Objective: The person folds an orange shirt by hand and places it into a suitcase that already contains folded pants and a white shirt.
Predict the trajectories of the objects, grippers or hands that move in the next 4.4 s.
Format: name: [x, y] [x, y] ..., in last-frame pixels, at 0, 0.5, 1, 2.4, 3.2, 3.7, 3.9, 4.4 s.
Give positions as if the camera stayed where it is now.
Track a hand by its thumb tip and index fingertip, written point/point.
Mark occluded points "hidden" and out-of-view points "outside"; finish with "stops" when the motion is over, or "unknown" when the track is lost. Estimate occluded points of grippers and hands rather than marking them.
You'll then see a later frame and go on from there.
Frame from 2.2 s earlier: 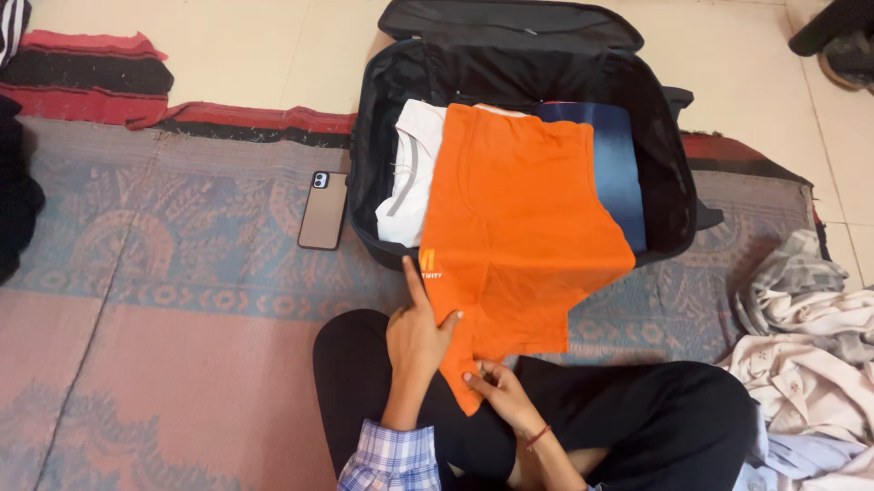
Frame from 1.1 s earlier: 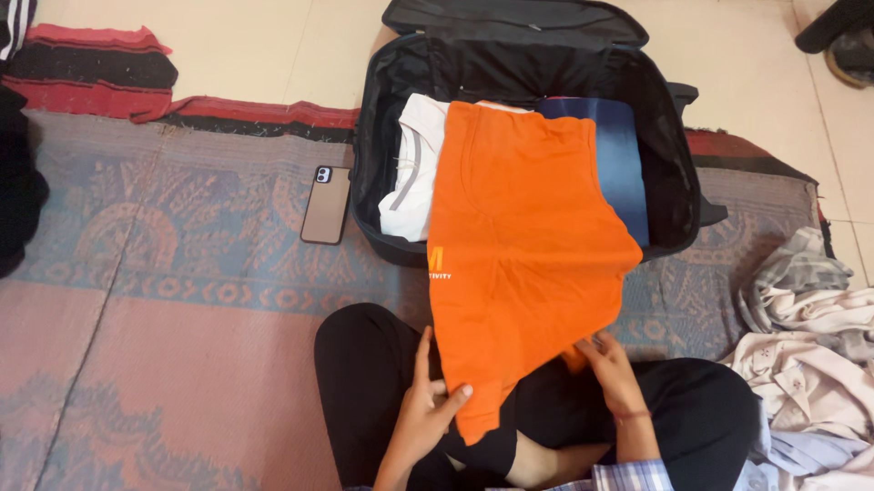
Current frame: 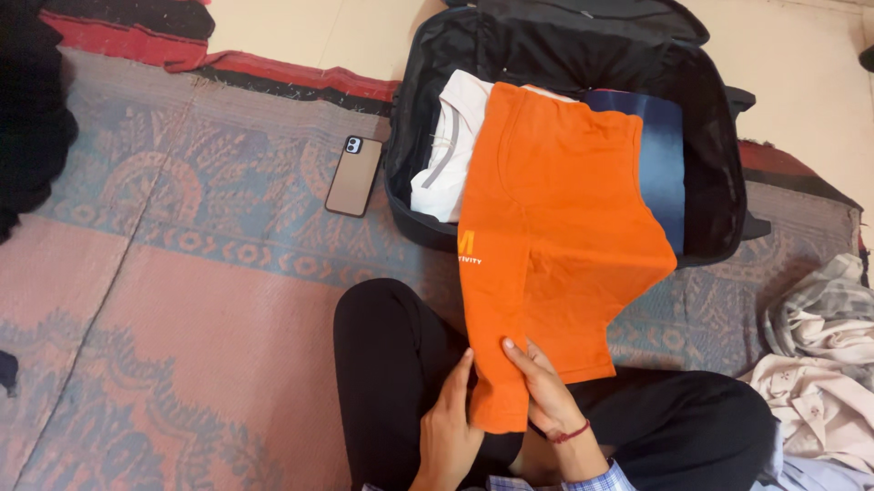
orange shirt: [557, 243] [554, 243] [551, 246] [556, 245] [552, 245] [552, 245] [559, 245] [538, 252]
left hand: [482, 410]/[461, 352] [464, 419]/[459, 378] [452, 417]/[446, 398] [540, 312]/[518, 282] [580, 358]/[575, 330] [560, 379]/[576, 342] [555, 389]/[569, 363] [531, 377]/[520, 378]
right hand: [508, 341]/[492, 330] [489, 341]/[510, 313] [466, 357]/[485, 320] [587, 361]/[608, 359] [624, 167]/[630, 150] [629, 126]/[642, 122] [635, 118]/[652, 110] [596, 111]/[615, 95]

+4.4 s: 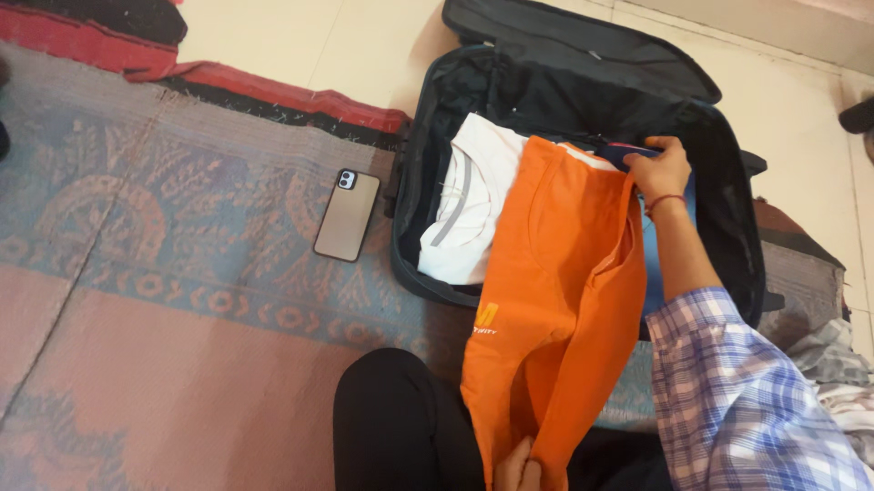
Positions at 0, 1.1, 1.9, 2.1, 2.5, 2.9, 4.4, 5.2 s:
orange shirt: [560, 307] [556, 285] [557, 285] [566, 284] [562, 283] [562, 281] [547, 288] [544, 282]
left hand: [551, 448]/[538, 448] [600, 305]/[566, 308] [577, 303]/[564, 285] [589, 306]/[574, 288] [585, 303]/[578, 288] [573, 294]/[576, 280] [613, 265]/[586, 242] [615, 201]/[600, 188]
right hand: [629, 157]/[649, 142] [632, 194]/[623, 211] [630, 177]/[632, 190] [652, 166]/[640, 170] [644, 173]/[640, 177] [659, 225]/[665, 218] [573, 392]/[587, 381] [551, 390]/[546, 380]

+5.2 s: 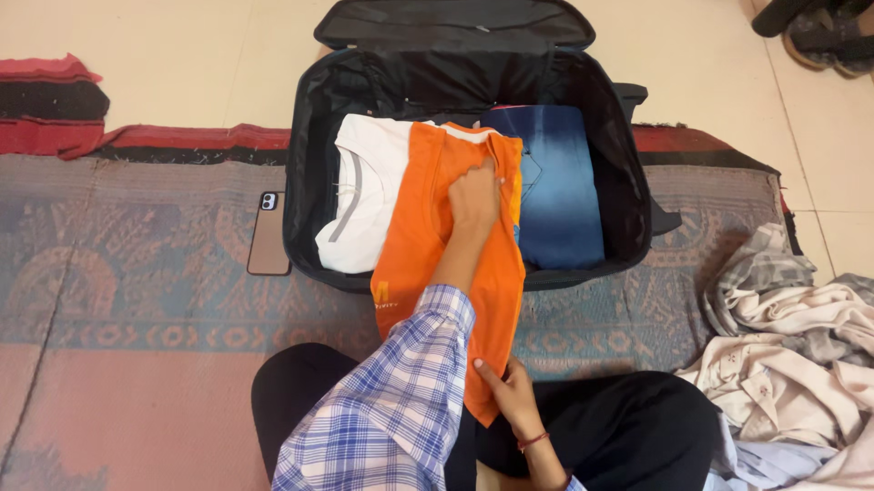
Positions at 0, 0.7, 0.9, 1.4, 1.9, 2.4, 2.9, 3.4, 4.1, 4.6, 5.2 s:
orange shirt: [453, 265] [465, 270] [469, 254] [467, 247] [463, 239] [463, 246] [465, 252] [461, 253] [444, 242] [436, 254] [435, 261]
left hand: [502, 175]/[487, 167] [415, 149]/[408, 156] [402, 134]/[399, 140] [391, 130]/[386, 137] [392, 128]/[385, 136] [504, 203]/[476, 208] [484, 245]/[470, 237] [474, 245]/[461, 241] [462, 209]/[443, 208] [429, 296]/[418, 293] [393, 300]/[377, 309]
right hand: [477, 362]/[479, 355] [516, 151]/[529, 163] [522, 140]/[527, 152] [513, 115]/[517, 118] [490, 120]/[497, 113] [502, 122]/[504, 121] [505, 120]/[514, 125] [507, 118]/[509, 120] [494, 135]/[507, 135] [460, 253]/[474, 256] [420, 300]/[439, 299]

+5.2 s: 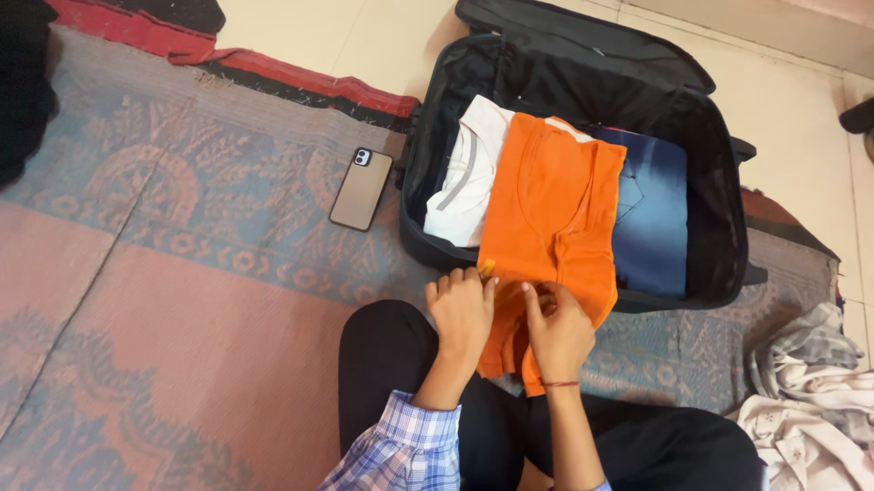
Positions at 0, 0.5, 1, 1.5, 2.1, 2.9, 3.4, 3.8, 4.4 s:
orange shirt: [549, 252] [547, 253] [551, 253] [551, 255] [539, 252] [536, 253] [549, 262] [572, 288] [562, 286]
left hand: [493, 278]/[474, 284] [478, 271]/[471, 274] [473, 258]/[475, 269] [484, 259]/[469, 274] [614, 252]/[623, 255] [609, 236]/[617, 216] [492, 311]/[461, 290] [523, 373]/[510, 341] [489, 428]/[494, 384]
right hand: [528, 285]/[541, 289] [514, 285]/[512, 286] [517, 274]/[506, 266] [575, 308]/[587, 304] [597, 322]/[584, 330] [541, 354]/[544, 350] [555, 364]/[558, 360] [593, 415]/[581, 394] [599, 418]/[595, 405]

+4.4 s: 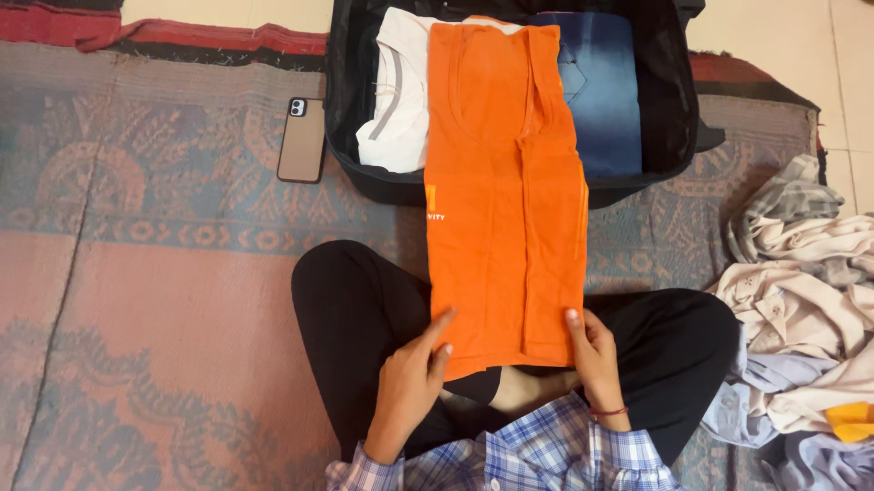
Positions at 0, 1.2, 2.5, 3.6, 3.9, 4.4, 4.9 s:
orange shirt: [504, 198] [501, 194] [500, 169] [497, 169] [500, 171] [508, 173] [517, 216]
left hand: [448, 347]/[446, 306] [527, 335]/[507, 341] [417, 182]/[407, 185] [431, 201]/[400, 159] [440, 239]/[386, 209] [469, 248]/[455, 249] [478, 325]/[474, 302]
right hand: [565, 318]/[562, 308] [553, 333]/[583, 294] [461, 199]/[481, 175] [478, 170]/[492, 133] [544, 205]/[566, 197] [547, 272]/[542, 267] [569, 341]/[585, 305]

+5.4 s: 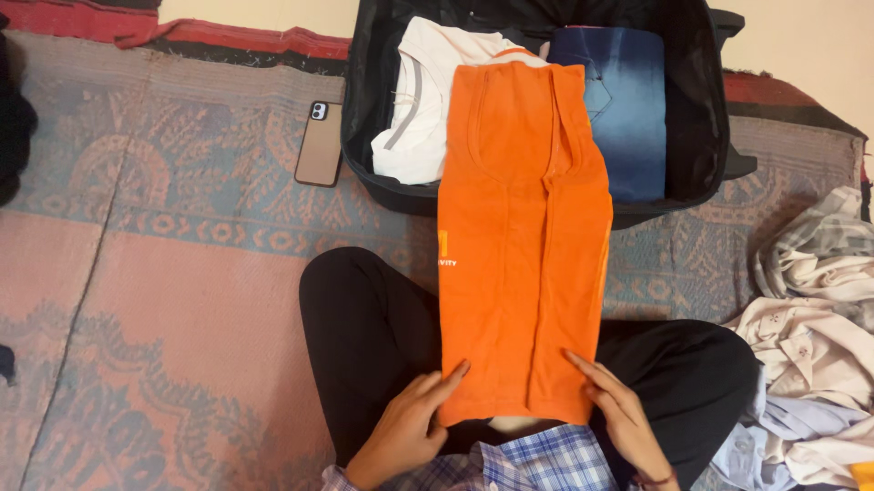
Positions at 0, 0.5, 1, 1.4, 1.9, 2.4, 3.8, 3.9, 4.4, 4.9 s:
orange shirt: [523, 243] [524, 246] [526, 202] [523, 198] [527, 210] [531, 216] [528, 178] [527, 180] [539, 155] [520, 146]
left hand: [443, 423]/[465, 359] [445, 378]/[470, 369] [461, 275]/[448, 304] [462, 272]/[454, 260] [457, 267]/[446, 259] [442, 286]/[460, 272] [452, 261]/[469, 210] [449, 257]/[475, 209] [462, 146]/[454, 143] [480, 179]/[442, 108]
right hand: [588, 389]/[568, 354] [589, 374]/[579, 356] [590, 300]/[583, 295] [584, 305]/[582, 302] [589, 311]/[587, 303] [614, 330]/[614, 291] [580, 276]/[598, 224] [594, 268]/[595, 220] [636, 138]/[629, 130] [573, 159]/[598, 108]

